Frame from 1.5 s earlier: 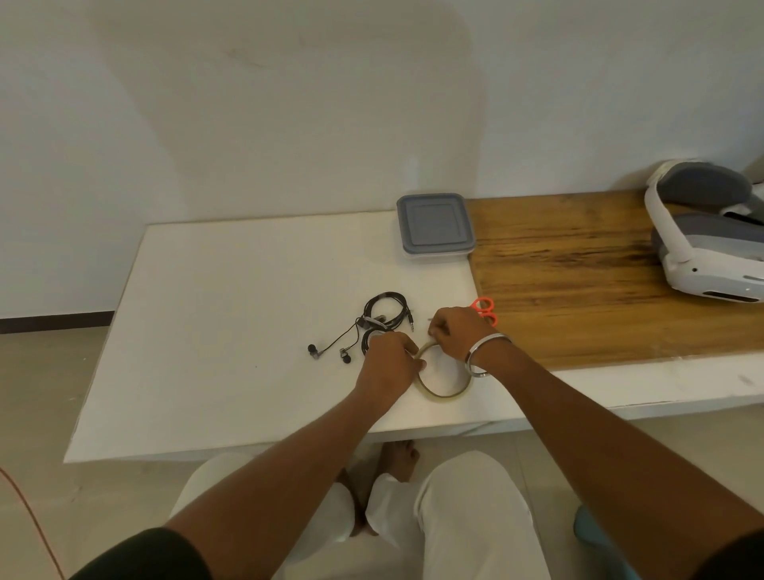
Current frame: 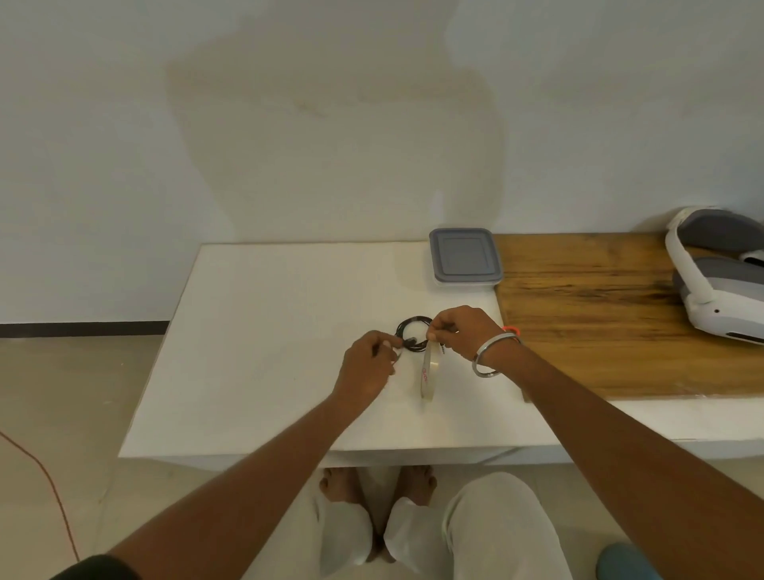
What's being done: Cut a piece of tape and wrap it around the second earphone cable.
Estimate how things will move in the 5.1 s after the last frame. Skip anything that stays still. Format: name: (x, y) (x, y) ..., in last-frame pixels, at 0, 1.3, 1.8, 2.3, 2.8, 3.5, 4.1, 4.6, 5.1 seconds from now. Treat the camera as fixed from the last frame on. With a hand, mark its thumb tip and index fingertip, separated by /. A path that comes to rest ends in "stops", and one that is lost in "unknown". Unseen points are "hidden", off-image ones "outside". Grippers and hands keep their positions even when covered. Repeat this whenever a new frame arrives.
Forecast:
roll of clear tape: (430, 371) (435, 368) (434, 368) (434, 368) (433, 365) (432, 354) (416, 330) (402, 343) (394, 347)
left hand: (376, 344)/(392, 343) (276, 356)/(280, 345) (272, 372)/(287, 368) (299, 372)/(278, 358) (261, 362)/(280, 341) (267, 345)/(277, 323) (427, 322)/(417, 288) (409, 305)/(417, 300) (407, 316)/(420, 301)
right hand: (431, 333)/(429, 334) (440, 332)/(439, 329) (438, 332)/(438, 331) (436, 332)/(436, 331) (435, 330)/(434, 330) (439, 317)/(436, 317) (421, 288)/(420, 284) (414, 278)/(412, 281) (411, 278)/(408, 281)

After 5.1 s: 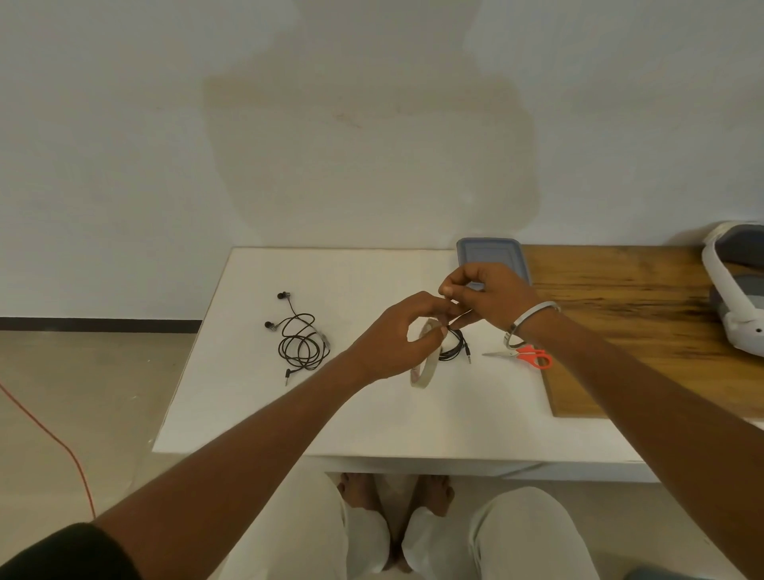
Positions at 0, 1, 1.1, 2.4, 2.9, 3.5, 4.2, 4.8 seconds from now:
roll of clear tape: (426, 355) (438, 389) (439, 391) (430, 396) (413, 377) (412, 385) (413, 391) (365, 418)
orange-handled scissors: (524, 355) (524, 355) (524, 355) (525, 353) (485, 353) (480, 361) (470, 359) (478, 348)
left hand: (440, 325)/(453, 310) (457, 352)/(464, 321) (456, 352)/(463, 316) (443, 364)/(447, 312) (431, 351)/(439, 298) (428, 360)/(440, 308) (427, 361)/(445, 313) (421, 354)/(433, 299)
right hand: (444, 287)/(441, 290) (450, 303)/(445, 303) (455, 301)/(447, 301) (532, 353)/(535, 348) (479, 375)/(490, 377) (478, 380)/(493, 382) (472, 377)/(485, 379) (478, 364)/(499, 375)

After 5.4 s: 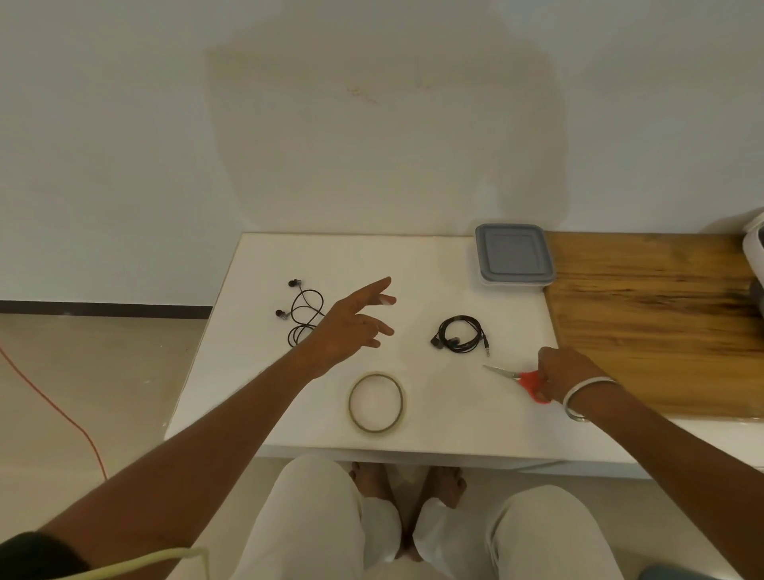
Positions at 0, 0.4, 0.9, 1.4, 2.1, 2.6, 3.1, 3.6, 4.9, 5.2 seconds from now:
black wired earphones: (303, 325) (303, 325) (303, 325) (303, 325) (318, 332) (320, 335) (321, 325) (319, 304) (330, 294) (325, 274)
small strip of clear tape: (388, 300) (403, 311) (400, 307) (397, 308) (397, 306) (378, 304) (372, 307) (332, 285) (333, 266) (348, 263)
left hand: (373, 328)/(389, 281) (387, 311)/(391, 267) (379, 328)/(393, 264) (367, 337)/(382, 276) (309, 314)/(316, 315) (329, 368)/(317, 350) (303, 351)/(310, 345) (314, 287)/(318, 299) (319, 249)/(321, 279) (307, 236)/(319, 265)
right hand: (526, 383)/(546, 375) (462, 316)/(461, 315) (410, 285)/(400, 304) (395, 292)/(390, 295) (397, 297)/(394, 299) (378, 299)/(375, 300) (370, 302)/(368, 302) (333, 285)/(331, 285) (336, 290)/(335, 294) (351, 270)/(349, 268)

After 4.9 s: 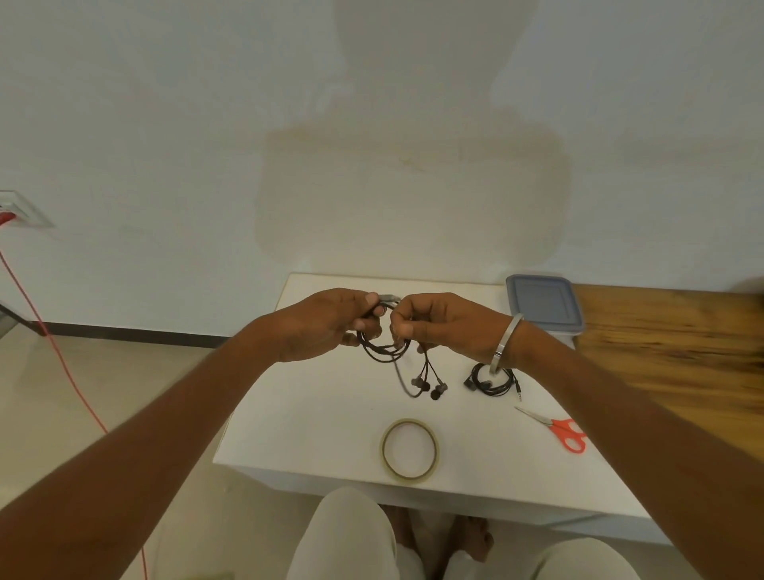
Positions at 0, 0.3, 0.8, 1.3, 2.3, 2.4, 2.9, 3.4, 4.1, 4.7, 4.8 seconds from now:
black wired earphones: (389, 334) (382, 316) (391, 337) (406, 343) (408, 317) (411, 317) (405, 323) (403, 324) (410, 332) stops
small strip of clear tape: (393, 310) (402, 307) (402, 313) (431, 281) (461, 289) (456, 288) (422, 304) stops
left hand: (379, 294)/(380, 320) (366, 283)/(375, 307) (390, 301)/(397, 326) (406, 310)/(398, 310) (390, 311)/(402, 308) (392, 312)/(408, 306) (394, 315)/(406, 309) (390, 308)/(405, 311) (401, 316)/(414, 315) (401, 316)/(412, 323) (400, 318)/(412, 325)
right hand: (393, 330)/(393, 334) (405, 313)/(403, 312) (402, 318)/(406, 309) (407, 332)/(431, 280) (419, 313)/(458, 286) (417, 312)/(456, 284) (421, 304)/(424, 298) (411, 322)/(419, 310) (419, 305)/(418, 297) stops

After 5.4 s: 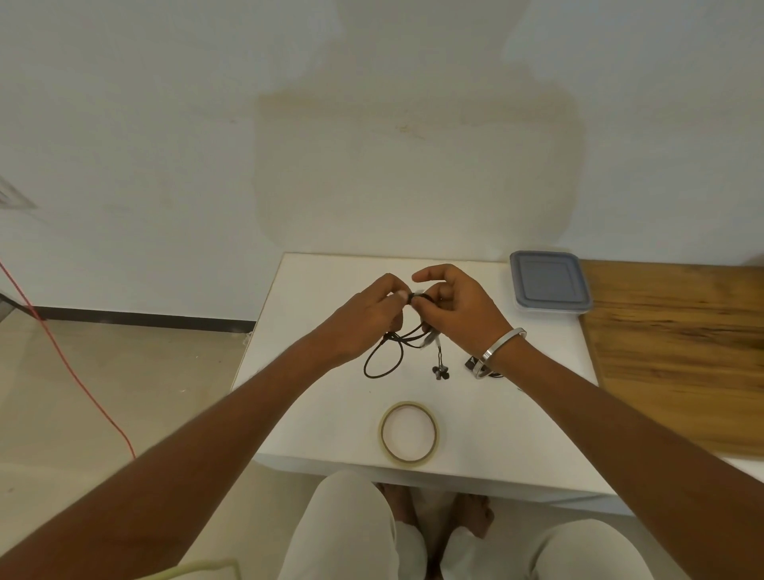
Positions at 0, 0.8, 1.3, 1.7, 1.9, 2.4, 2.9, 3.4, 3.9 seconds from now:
black wired earphones: (411, 326) (411, 332) (411, 336) (411, 337) (411, 337) (413, 337) (411, 336) (413, 329) (420, 314)
small strip of clear tape: (408, 295) (414, 303) (414, 308) (412, 310) (411, 311) (413, 314) (407, 315) (413, 308) hidden
left hand: (408, 289)/(411, 306) (414, 290)/(401, 309) (412, 298)/(407, 315) (408, 304)/(412, 321) (404, 304)/(410, 319) (413, 309)/(410, 318) (406, 311)/(402, 312) stops
right hand: (414, 299)/(415, 279) (415, 313)/(413, 288) (418, 310)/(417, 295) (418, 312)/(415, 302) (418, 311)/(412, 302) (418, 316)/(416, 314) (409, 320)/(406, 321) (421, 307)/(416, 312) (437, 292)/(429, 292)

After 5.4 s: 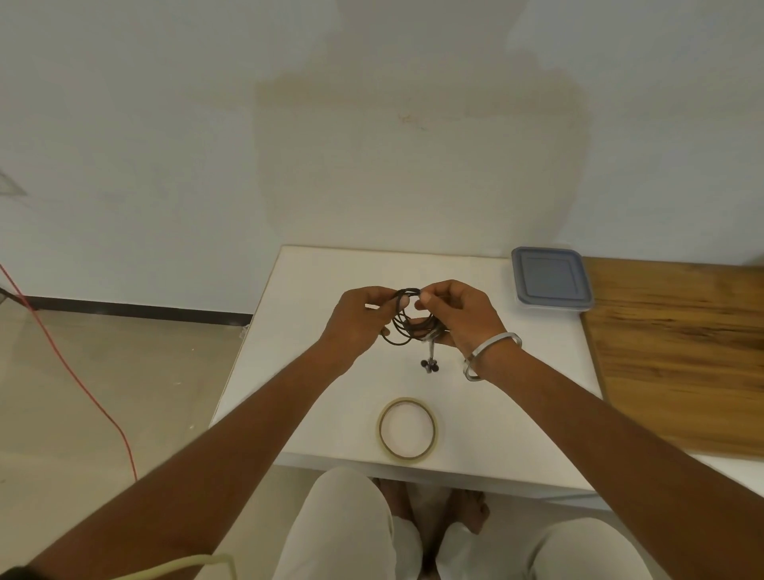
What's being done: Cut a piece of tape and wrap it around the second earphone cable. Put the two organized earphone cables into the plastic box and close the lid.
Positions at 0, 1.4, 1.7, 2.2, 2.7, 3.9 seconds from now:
black wired earphones: (413, 316) (403, 309) (382, 284) (401, 358) (403, 334) (374, 351)
left hand: (403, 295)/(404, 297) (394, 293)/(402, 286) (371, 272)/(364, 257) (395, 334)/(415, 330) (391, 318)/(406, 304) (374, 341)/(372, 331)
right hand: (424, 297)/(420, 297) (417, 309)/(414, 309) (420, 355)/(410, 351) (411, 319)/(413, 318) (407, 329)/(402, 327) (380, 338)/(381, 327)

